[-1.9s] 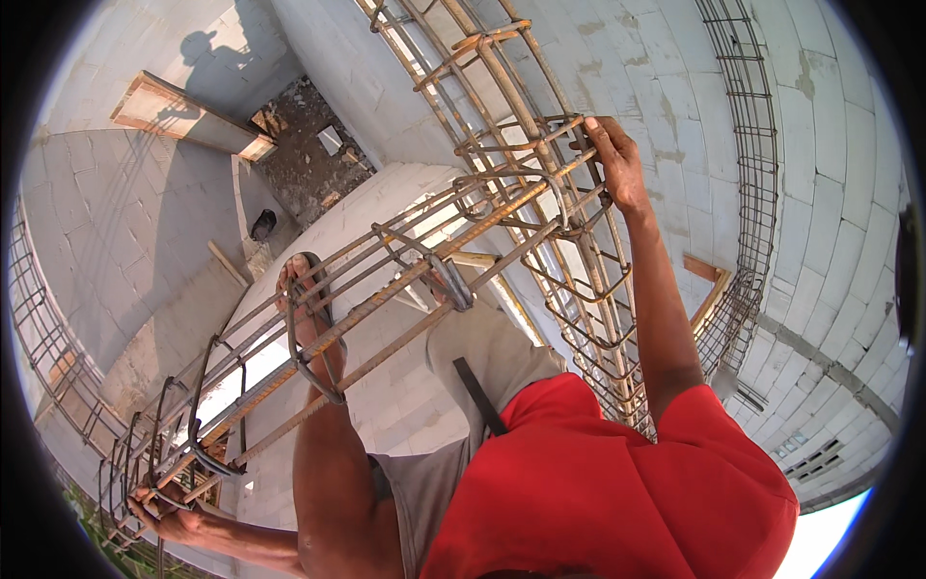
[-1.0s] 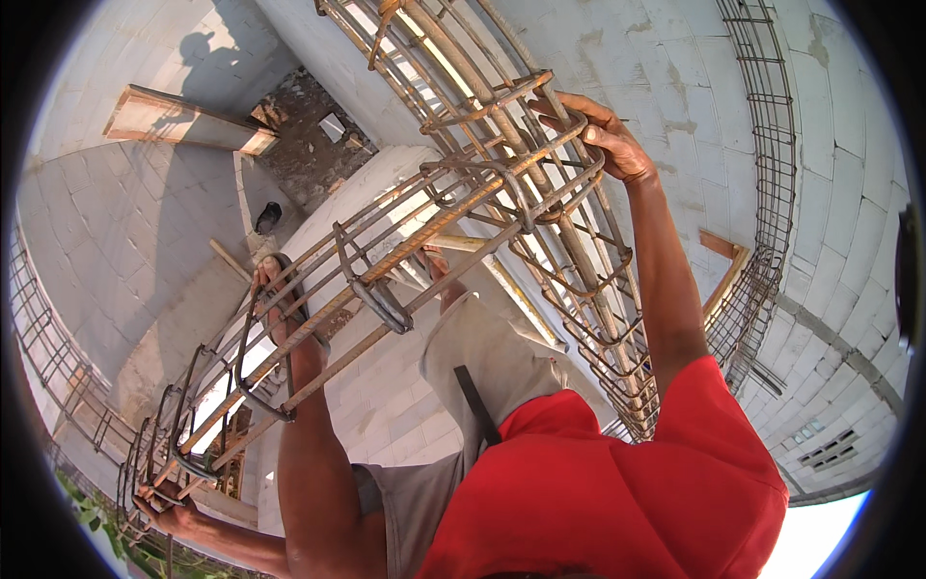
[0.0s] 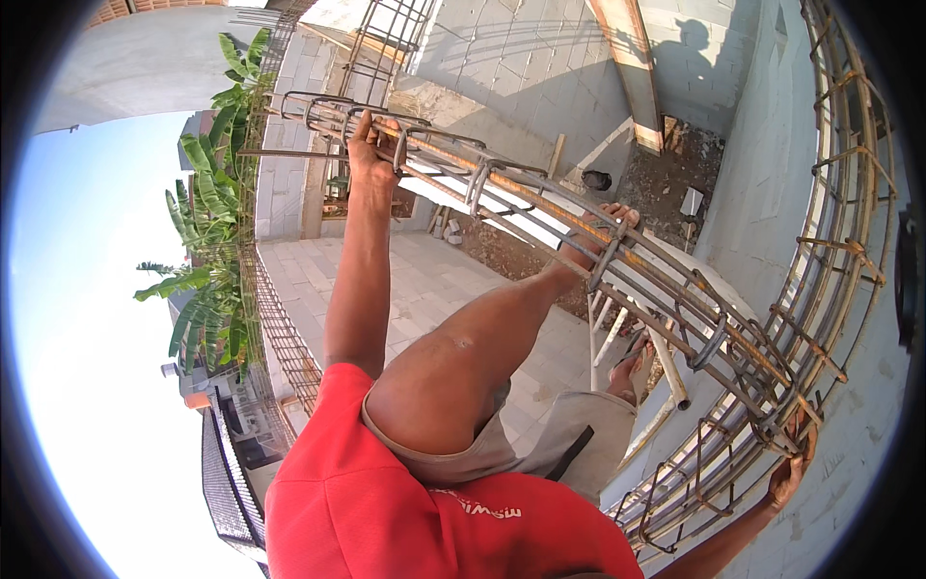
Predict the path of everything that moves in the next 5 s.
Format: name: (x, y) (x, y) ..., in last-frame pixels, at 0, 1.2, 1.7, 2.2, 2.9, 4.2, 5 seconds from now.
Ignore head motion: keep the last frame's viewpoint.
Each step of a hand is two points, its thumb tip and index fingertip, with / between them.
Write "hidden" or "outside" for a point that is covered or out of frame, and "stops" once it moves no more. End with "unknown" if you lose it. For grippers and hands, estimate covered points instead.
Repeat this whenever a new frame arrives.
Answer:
short steel rebar cage: (557, 224) (536, 206) (517, 171) (474, 143) (451, 171) (473, 197) (481, 210)
left hand: (362, 114)/(372, 120) (395, 98)/(410, 101) (397, 97)/(409, 92) (325, 90)/(342, 84) (277, 168)/(294, 156) (369, 160)/(382, 152) (380, 164)/(396, 159)
right hand: (801, 459)/(812, 424) (825, 392)/(840, 388) (827, 380)/(839, 377) (825, 385)/(835, 380) (838, 382)/(844, 371) (833, 382)/(842, 373) (841, 395)/(840, 390)

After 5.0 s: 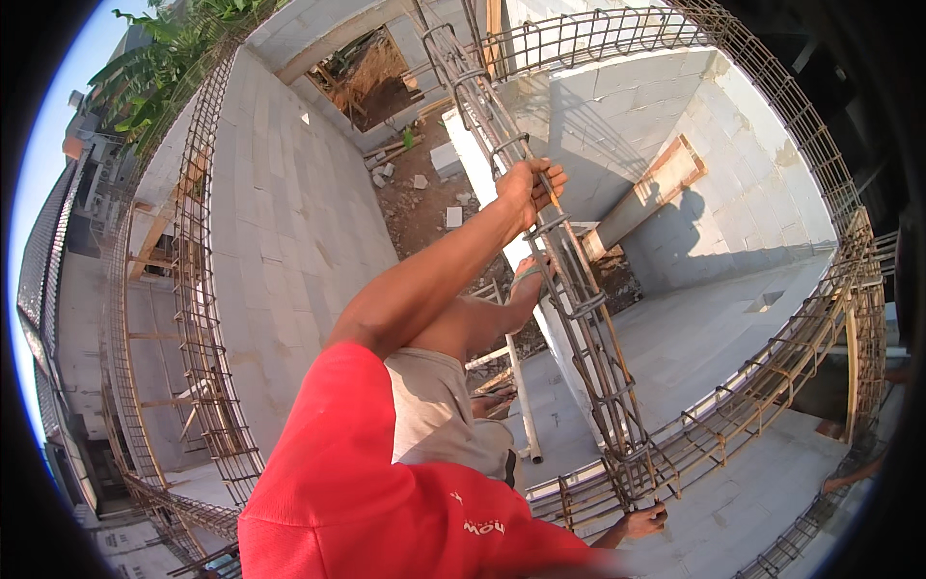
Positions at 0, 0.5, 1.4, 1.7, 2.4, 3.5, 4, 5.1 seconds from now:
short steel rebar cage: (556, 253) (544, 250) (555, 237) (560, 238) (563, 237) (572, 233) (576, 236) (568, 286)
left hand: (544, 162)/(547, 165) (543, 165)/(544, 169) (539, 145)/(539, 153) (543, 148)/(543, 153) (545, 148)/(550, 167) (550, 147)/(546, 163) (551, 145)/(545, 160) (534, 139)/(529, 149)
right hand: (665, 507)/(660, 506) (661, 510)/(661, 508) (666, 507)/(663, 504) (664, 500)/(665, 502) (668, 501)/(669, 496) (672, 491)/(687, 489) (675, 488)/(689, 488) (665, 496)/(658, 501)

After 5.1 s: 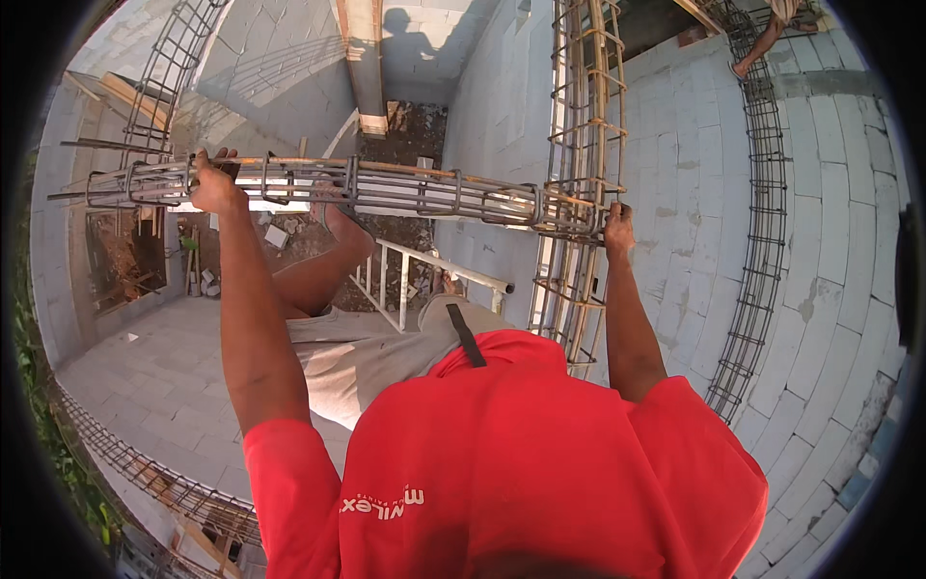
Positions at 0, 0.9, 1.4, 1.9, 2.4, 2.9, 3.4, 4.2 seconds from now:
short steel rebar cage: (340, 184) (356, 184) (390, 188) (438, 194) (358, 187) (334, 190) (350, 176) (396, 190)
left hand: (203, 148)/(212, 156) (196, 154)/(211, 155) (246, 118)/(223, 137) (780, 88)/(760, 87) (550, 197)/(534, 147) (530, 227)/(504, 181) (533, 225)/(508, 183) (538, 223)/(507, 176)
right hand: (617, 200)/(618, 208) (612, 226)/(617, 231) (611, 226)/(619, 238) (613, 227)/(618, 237) (606, 223)/(605, 235) (609, 212)/(611, 232) (611, 213)/(613, 227) (609, 227)/(620, 234)

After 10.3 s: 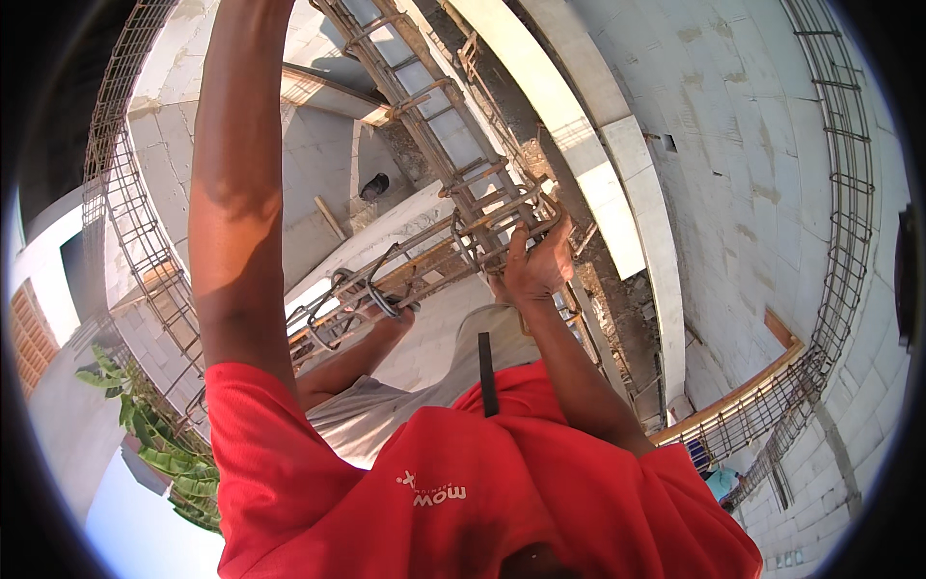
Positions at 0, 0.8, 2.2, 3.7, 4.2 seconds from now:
short steel rebar cage: (362, 292) (278, 373) (307, 359) (311, 348) (310, 345)
long-handled steel pincers: hidden (509, 312) (554, 330) (548, 307) (553, 308)
right hand: (520, 227)/(570, 204) (587, 251)/(530, 232) (532, 333)/(537, 310) (533, 320)/(530, 296) (533, 300)/(543, 312)

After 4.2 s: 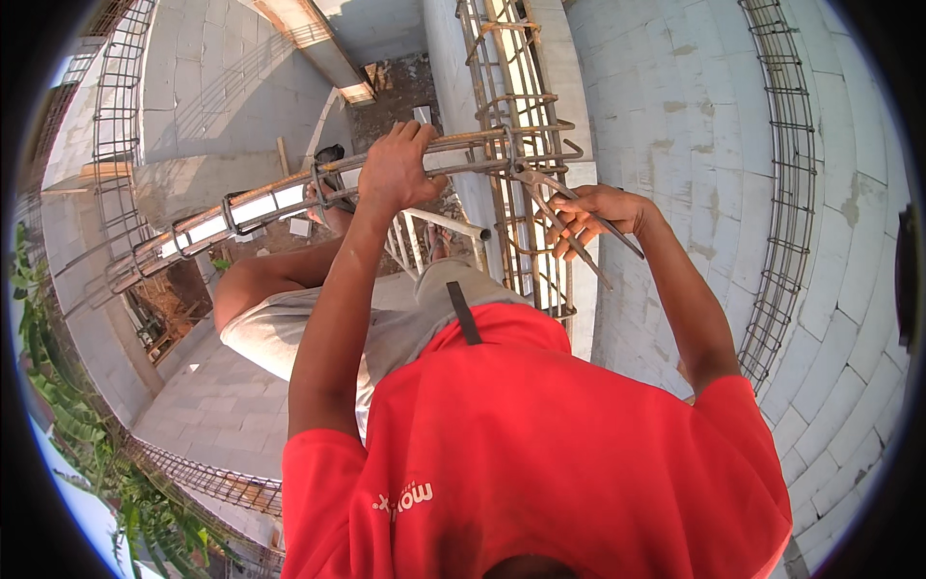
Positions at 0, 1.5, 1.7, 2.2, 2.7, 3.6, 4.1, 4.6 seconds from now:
short steel rebar cage: (297, 194) (315, 189) (310, 190) (305, 196) (330, 195) (304, 198) (295, 196) (286, 198)
long-handled steel pincers: (567, 217) (489, 240) (467, 225) (502, 230) (514, 251) (573, 184) (571, 94) (578, 85)
left hand: (437, 174)/(428, 139) (435, 176)/(433, 138) (435, 175)/(435, 136) (440, 173)/(435, 132) (492, 182)/(494, 158) (499, 151)/(494, 148) (497, 151)/(487, 130) (501, 154)/(490, 122)
right hand: (556, 200)/(551, 225) (475, 216)/(479, 219) (456, 222)/(473, 218) (491, 217)/(474, 211) (521, 272)/(492, 231) (578, 194)/(566, 180) (579, 101)/(569, 100) (576, 98)/(578, 99)

